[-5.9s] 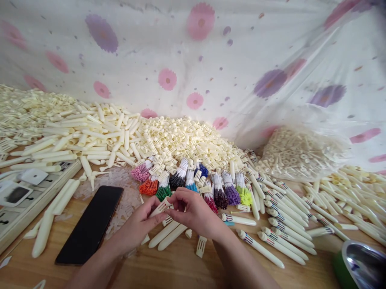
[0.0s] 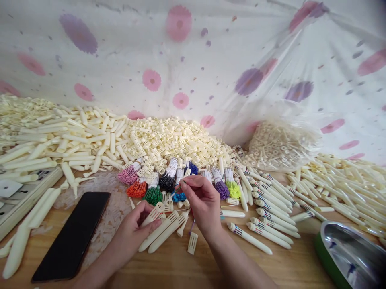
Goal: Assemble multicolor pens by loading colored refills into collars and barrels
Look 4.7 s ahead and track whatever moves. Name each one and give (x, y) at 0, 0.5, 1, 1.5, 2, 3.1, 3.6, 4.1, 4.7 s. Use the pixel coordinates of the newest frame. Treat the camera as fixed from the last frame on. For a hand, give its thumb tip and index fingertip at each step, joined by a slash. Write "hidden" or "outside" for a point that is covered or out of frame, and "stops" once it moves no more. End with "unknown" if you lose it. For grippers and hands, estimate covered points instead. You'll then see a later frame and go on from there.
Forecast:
cream pen barrel with slotted collar: (151, 217) (151, 216) (153, 219) (152, 215) (152, 217) (148, 225) (150, 221) (150, 225) (158, 238)
teal-handled tweezers: (218, 219) (218, 219) (218, 219) (218, 219) (218, 219) (218, 219) (218, 219) (210, 220) (204, 220)
green-tipped refill: (177, 185) (163, 197) (176, 189) (163, 198) (159, 207) (151, 229) (153, 223) (152, 228) (160, 241)
left hand: (163, 219)/(155, 221) (164, 218)/(153, 222) (163, 222)/(154, 224) (162, 219)/(151, 222) (163, 221)/(152, 223) (154, 228)/(150, 225) (157, 223)/(150, 219) (158, 227)/(149, 224) (165, 240)/(159, 235)
right hand: (183, 186)/(187, 188) (165, 196)/(169, 197) (183, 183)/(186, 184) (163, 200)/(166, 202) (157, 206)/(166, 212) (174, 218)/(180, 229) unknown

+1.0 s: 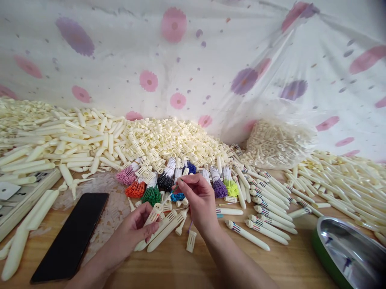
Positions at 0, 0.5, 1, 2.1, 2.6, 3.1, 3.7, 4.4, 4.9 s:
cream pen barrel with slotted collar: (151, 218) (150, 214) (150, 216) (146, 224) (148, 220) (148, 224) (156, 236) (157, 229) (145, 219)
teal-handled tweezers: (218, 216) (218, 216) (218, 216) (218, 216) (218, 216) (209, 217) (202, 218) (205, 198) (172, 210)
green-tipped refill: (173, 188) (160, 197) (157, 206) (149, 228) (151, 222) (150, 227) (158, 240) (161, 235) hidden
left hand: (161, 221)/(152, 223) (160, 217)/(149, 221) (161, 220)/(150, 222) (152, 227)/(148, 223) (155, 222)/(148, 219) (156, 226)/(147, 223) (163, 238)/(157, 233) (155, 230)/(156, 225) (144, 215)/(145, 215)
right hand: (179, 182)/(183, 183) (160, 198)/(163, 201) (154, 205)/(163, 211) (171, 216)/(177, 226) unknown

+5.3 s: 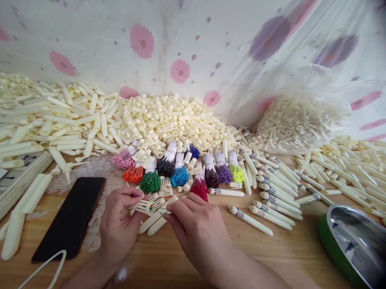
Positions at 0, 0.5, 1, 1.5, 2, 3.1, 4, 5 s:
cream pen barrel with slotted collar: (141, 206) (142, 207) (154, 205) (147, 211) (151, 210) (154, 213) (153, 212) (159, 216)
teal-handled tweezers: (162, 210) (162, 211) (176, 206) (173, 213) (169, 215) (177, 215) (174, 217) (173, 218)
left hand: (141, 199)/(140, 203) (144, 199)/(142, 204) (152, 205)/(160, 196) (147, 206)/(149, 205) (147, 207)/(156, 205) (147, 209)/(158, 210) (155, 216)/(161, 208) (162, 220)/(169, 211)
right hand: (168, 213)/(173, 222) (169, 213)/(174, 222) (185, 204)/(190, 219) (181, 212)/(187, 225) (178, 217)/(183, 228) (188, 216)/(195, 227) (186, 214)/(191, 231) (184, 218)/(190, 231)

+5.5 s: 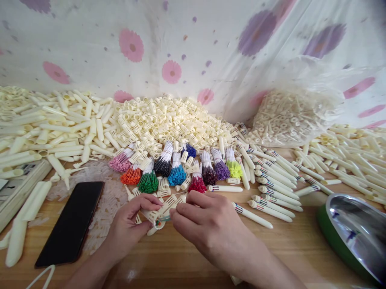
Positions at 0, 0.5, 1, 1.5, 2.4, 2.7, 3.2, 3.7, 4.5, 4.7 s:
cream pen barrel with slotted collar: (151, 217) (151, 215) (156, 217) (156, 214) (148, 210) (148, 209) (145, 212) (143, 208) (134, 202) (139, 202)
teal-handled tweezers: (166, 218) (167, 218) (168, 218) (169, 213) (158, 218) (162, 209) (196, 205) (208, 216) stops
cream slotted collar: (236, 279) (236, 279) (236, 279) (236, 279) (236, 279) (236, 279) (236, 279) (231, 255) (184, 221) (185, 221)
cream slotted collar: hidden hidden hidden hidden hidden hidden (241, 278) (241, 278) (184, 253) (198, 265)
left hand: (153, 218)/(158, 212) (154, 217)/(160, 209) (160, 219)/(166, 210) (162, 219)/(167, 206) (152, 210)/(155, 208) (154, 211)/(154, 207) (151, 212)/(145, 210) (154, 212)/(143, 211) (147, 208)/(139, 202) (150, 207)/(149, 200)
right hand: (174, 221)/(184, 231) (179, 220)/(187, 231) (177, 221)/(187, 231) (176, 220)/(184, 229) (163, 225)/(159, 222) (166, 217)/(164, 220) (193, 210)/(191, 207) (214, 259)/(205, 222) (180, 226)/(176, 207) (174, 178)/(167, 172)

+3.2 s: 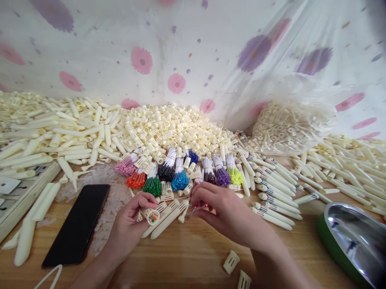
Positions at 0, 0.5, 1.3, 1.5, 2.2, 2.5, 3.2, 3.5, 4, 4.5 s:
cream pen barrel with slotted collar: (150, 215) (149, 210) (142, 204) (146, 205) (154, 190) (152, 197) (162, 202) stops
teal-handled tweezers: (200, 209) (211, 221) stops
cream slotted collar: (231, 262) (232, 262) (186, 228) stops
cream slotted collar: (244, 281) (244, 281) (190, 253) (205, 262) (205, 262) (205, 262) (205, 262) (205, 262) hidden hidden
black-tipped refill: hidden hidden hidden hidden (161, 172) (173, 176) (183, 180) (184, 179) (186, 178) (179, 183)
left hand: (156, 215)/(151, 213) (159, 215)/(149, 214) (154, 210)/(146, 205) (157, 210)/(155, 204) (159, 175)/(160, 181) (161, 184)/(163, 189) (168, 202)/(166, 202) stops
right hand: (197, 214)/(195, 211) (216, 265)/(207, 227) (183, 230)/(180, 211) (179, 183)/(172, 177) (163, 182)/(167, 181) (184, 182)/(176, 181) (196, 171)/(199, 172) (196, 170)/(199, 170) (196, 170)/(199, 169) (182, 180)/(184, 181)

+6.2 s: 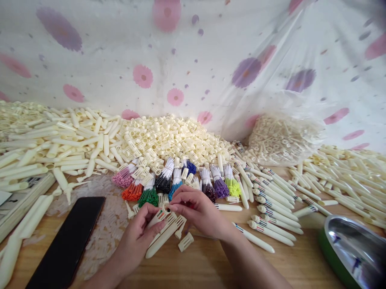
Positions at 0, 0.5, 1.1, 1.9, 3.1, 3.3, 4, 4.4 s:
cream pen barrel with slotted collar: (156, 219) (158, 223) (165, 230) (146, 217) (161, 219) (164, 220) (161, 222) (159, 223)
black-tipped refill: (166, 208) (169, 213) (176, 222) hidden hidden hidden hidden hidden
light-blue-tipped refill: hidden hidden hidden (175, 190) (190, 195) (197, 195) (173, 208) (170, 214)
left hand: (165, 220)/(161, 219) (166, 223)/(164, 223) (175, 234)/(169, 233) (154, 205)/(155, 211) (164, 219)/(165, 219) (167, 223)/(167, 222) (170, 224)/(168, 223) (163, 224)/(167, 218)
right hand: (168, 207)/(168, 214) (173, 214)/(168, 220) (180, 226)/(180, 232) (179, 191)/(174, 194) (207, 186)/(209, 184) (211, 187)/(213, 185) (175, 211)/(177, 212) (172, 213)/(171, 215)

